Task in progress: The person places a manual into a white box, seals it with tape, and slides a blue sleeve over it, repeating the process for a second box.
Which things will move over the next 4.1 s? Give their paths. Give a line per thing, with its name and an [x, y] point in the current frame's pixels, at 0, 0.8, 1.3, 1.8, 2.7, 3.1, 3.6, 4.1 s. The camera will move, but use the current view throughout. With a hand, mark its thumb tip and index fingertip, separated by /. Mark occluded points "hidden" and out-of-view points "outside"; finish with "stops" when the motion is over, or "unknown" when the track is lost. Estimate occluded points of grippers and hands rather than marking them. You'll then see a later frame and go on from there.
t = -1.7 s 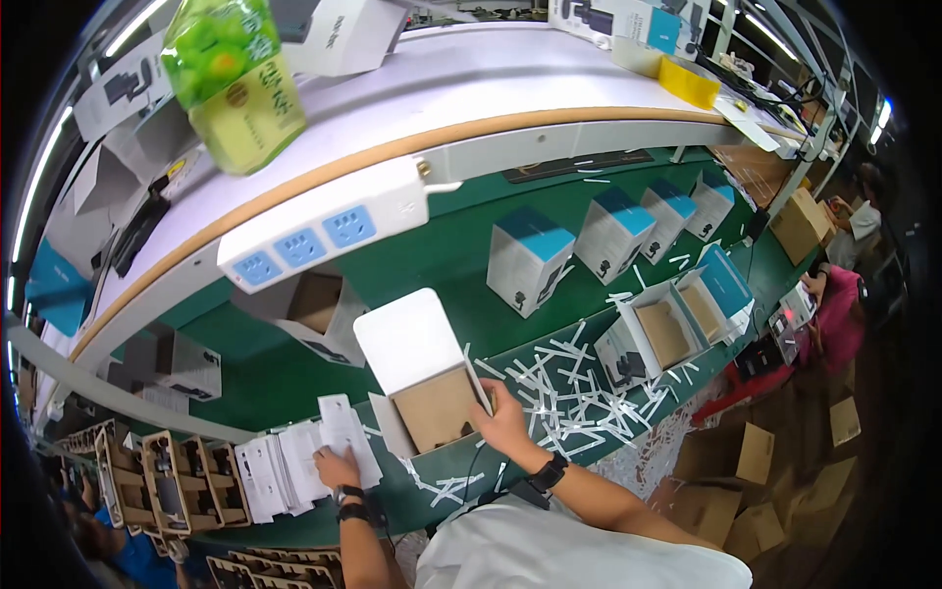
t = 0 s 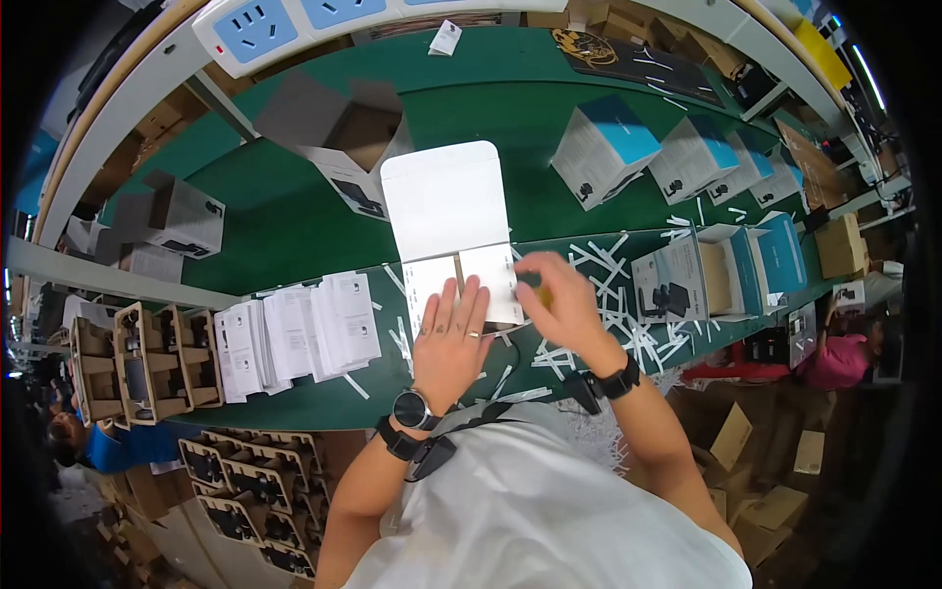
small yellow tool: [543, 294] [459, 272] [467, 292] [477, 313] [518, 338] [533, 347] [529, 358] [520, 344]
white tape backing strip: [412, 292] [415, 293] [490, 228] [485, 186] stops
left hand: [490, 340]/[483, 290] [486, 335]/[482, 302] [480, 344]/[480, 307] [475, 360]/[466, 312] [448, 340]/[411, 304] [453, 347]/[433, 305] [440, 355]/[441, 316] [470, 347]/[460, 293]
right hand: [525, 284]/[518, 273] [442, 272]/[454, 265] [503, 207]/[495, 207] [463, 327]/[463, 310] [561, 284]/[571, 271] [503, 343]/[511, 318] [507, 349]/[511, 329] [494, 351]/[495, 313]

